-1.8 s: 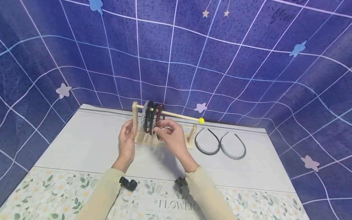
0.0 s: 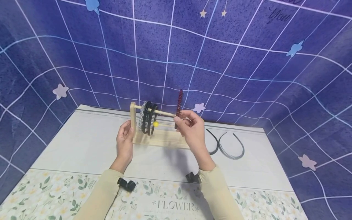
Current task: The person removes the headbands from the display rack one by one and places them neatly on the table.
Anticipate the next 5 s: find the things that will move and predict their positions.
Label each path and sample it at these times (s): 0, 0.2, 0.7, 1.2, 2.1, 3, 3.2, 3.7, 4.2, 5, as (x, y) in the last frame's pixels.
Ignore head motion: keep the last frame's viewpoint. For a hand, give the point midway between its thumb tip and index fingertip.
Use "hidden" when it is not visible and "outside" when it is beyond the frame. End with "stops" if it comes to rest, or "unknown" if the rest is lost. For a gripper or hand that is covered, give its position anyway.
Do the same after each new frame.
dark red toothed headband: (179, 107) (183, 106) (191, 105) (197, 105) (209, 109) (223, 118) (230, 119) (241, 124) (240, 134) (249, 143)
right hand: (172, 117) (176, 115) (185, 113) (191, 113) (204, 117) (220, 129) (227, 129) (241, 132) (244, 143) (253, 155)

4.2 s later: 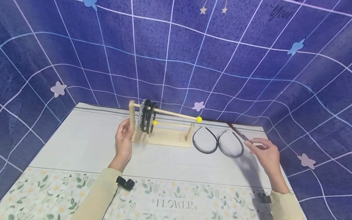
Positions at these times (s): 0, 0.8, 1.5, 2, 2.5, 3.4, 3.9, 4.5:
dark red toothed headband: (239, 133) (248, 142) (259, 148) stops
right hand: (244, 141) (253, 154) (265, 161) (264, 163) (263, 163) (264, 161) (259, 155) (238, 146)

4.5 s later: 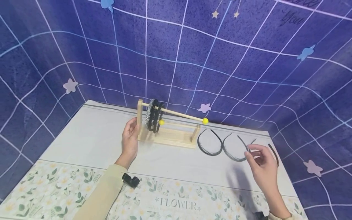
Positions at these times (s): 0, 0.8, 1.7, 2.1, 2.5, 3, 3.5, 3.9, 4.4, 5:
black toothed headband: (159, 117) (159, 117) (159, 117) (159, 117) (159, 117) (158, 116) (158, 116) (163, 114) (167, 110) (173, 105)
right hand: (243, 150) (211, 148) (176, 135) (164, 130) (156, 123) (151, 122) (152, 122) (157, 120) (161, 116) (168, 111)

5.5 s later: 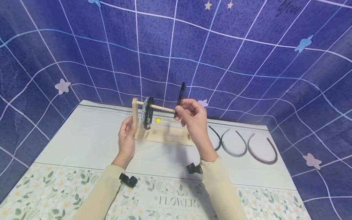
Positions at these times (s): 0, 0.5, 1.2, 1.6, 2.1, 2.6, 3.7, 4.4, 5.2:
black toothed headband: (180, 100) (192, 101) (206, 103) (212, 105) (217, 112) (218, 124) (212, 153) (209, 169) (207, 174)
right hand: (174, 106) (185, 107) (200, 109) (207, 111) (211, 119) (217, 136) (219, 164) (216, 180) (214, 187)

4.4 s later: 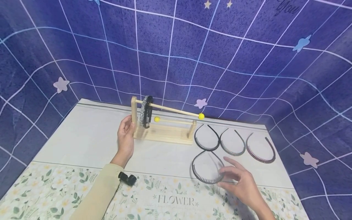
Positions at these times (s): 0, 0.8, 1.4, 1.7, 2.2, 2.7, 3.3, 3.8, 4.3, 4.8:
right hand: (215, 179) (212, 186) (213, 184) (210, 181) (203, 163) (188, 153) (178, 136) (164, 126) (150, 121) (142, 118)

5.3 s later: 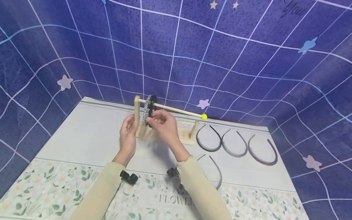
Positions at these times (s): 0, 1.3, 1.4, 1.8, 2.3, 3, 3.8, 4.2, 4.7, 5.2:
black toothed headband: (151, 110) (163, 102) (166, 102) (176, 104) (191, 104) (209, 106) (220, 117) (226, 124) (230, 136) (234, 148)
right hand: (145, 118) (157, 112) (160, 112) (172, 113) (188, 111) (207, 112) (219, 125) (226, 136) (234, 146) (239, 162)

